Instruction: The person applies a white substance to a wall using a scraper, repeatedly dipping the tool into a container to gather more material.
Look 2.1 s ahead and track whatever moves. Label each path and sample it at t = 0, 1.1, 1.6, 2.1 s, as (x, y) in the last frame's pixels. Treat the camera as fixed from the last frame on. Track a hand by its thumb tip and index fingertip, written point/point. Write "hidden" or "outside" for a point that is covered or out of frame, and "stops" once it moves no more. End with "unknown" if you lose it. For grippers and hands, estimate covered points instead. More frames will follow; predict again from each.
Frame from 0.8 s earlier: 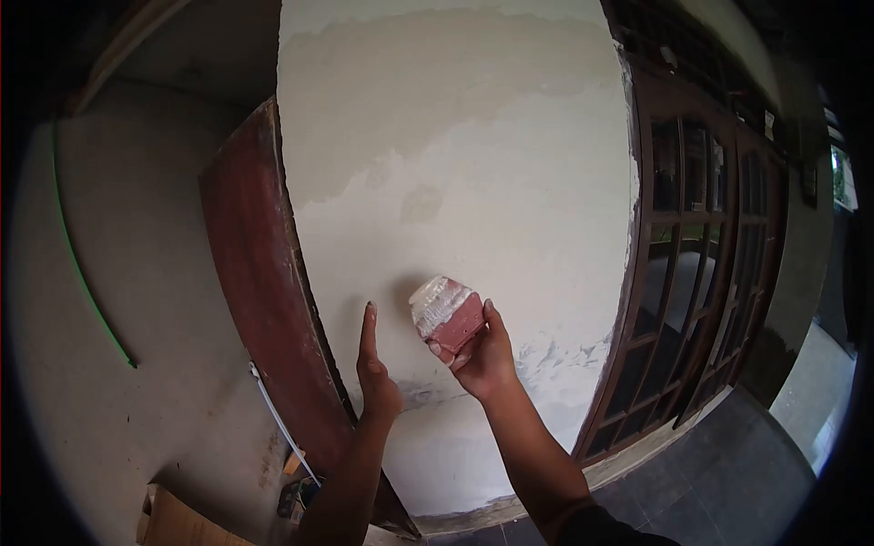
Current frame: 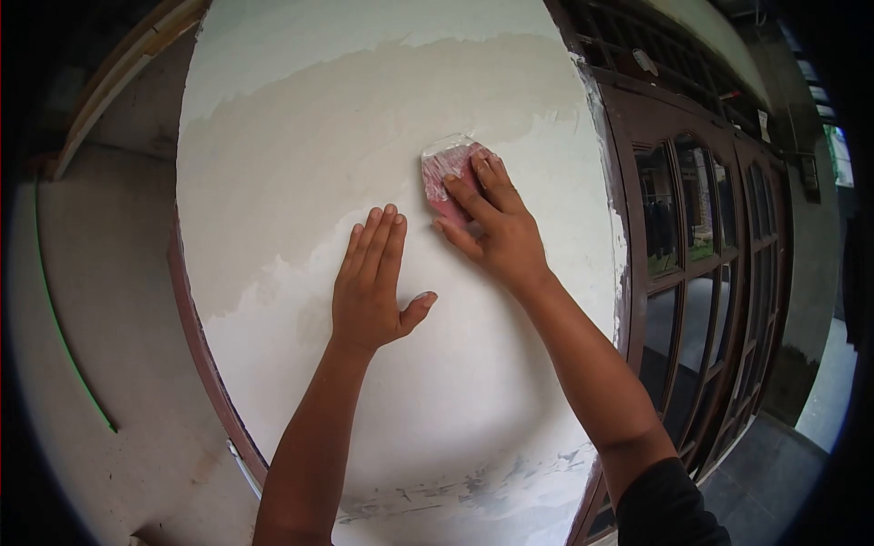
red plastic putty scraper: (453, 179) (458, 176) (450, 193) (458, 211)
right hand: (443, 220)/(452, 179) (439, 213)/(451, 178) (428, 236)/(441, 199) (442, 250)/(451, 214)

